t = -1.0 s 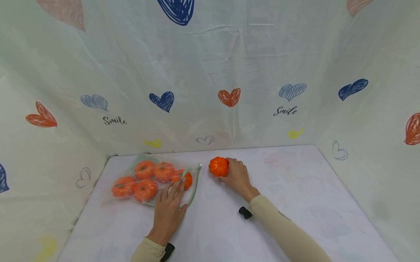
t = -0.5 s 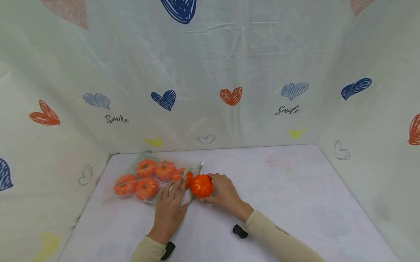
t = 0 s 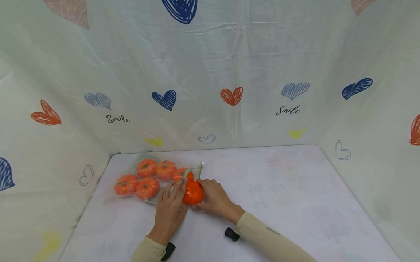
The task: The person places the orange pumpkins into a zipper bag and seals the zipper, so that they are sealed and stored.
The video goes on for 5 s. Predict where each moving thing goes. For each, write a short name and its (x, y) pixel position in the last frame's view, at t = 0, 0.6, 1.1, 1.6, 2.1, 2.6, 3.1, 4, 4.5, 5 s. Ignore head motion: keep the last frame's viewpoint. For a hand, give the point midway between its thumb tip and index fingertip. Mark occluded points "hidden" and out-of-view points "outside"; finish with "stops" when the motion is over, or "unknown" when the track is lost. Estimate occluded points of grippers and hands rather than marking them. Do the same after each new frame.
small orange pumpkin: (193, 193) (186, 191) (182, 191) (172, 189) (171, 193) stops
left hand: (184, 194) (184, 196) (185, 195) (185, 196) (185, 200) (188, 195) (186, 168) (195, 159) (196, 163) (194, 163)
right hand: (192, 196) (184, 193) (184, 194) (180, 193) (189, 191) (199, 184) (202, 178) (206, 174) (207, 174) (203, 169)

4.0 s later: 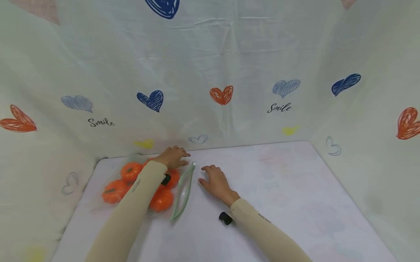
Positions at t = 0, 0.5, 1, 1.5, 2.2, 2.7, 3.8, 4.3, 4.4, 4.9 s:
left hand: (186, 161) (188, 165) (185, 165) (185, 166) (187, 166) (186, 163) (181, 158) (179, 153) (178, 152) (175, 149)
right hand: (198, 176) (199, 176) (195, 170) (190, 168) (189, 168) (189, 173) (186, 193) (187, 203) (188, 206) (190, 219)

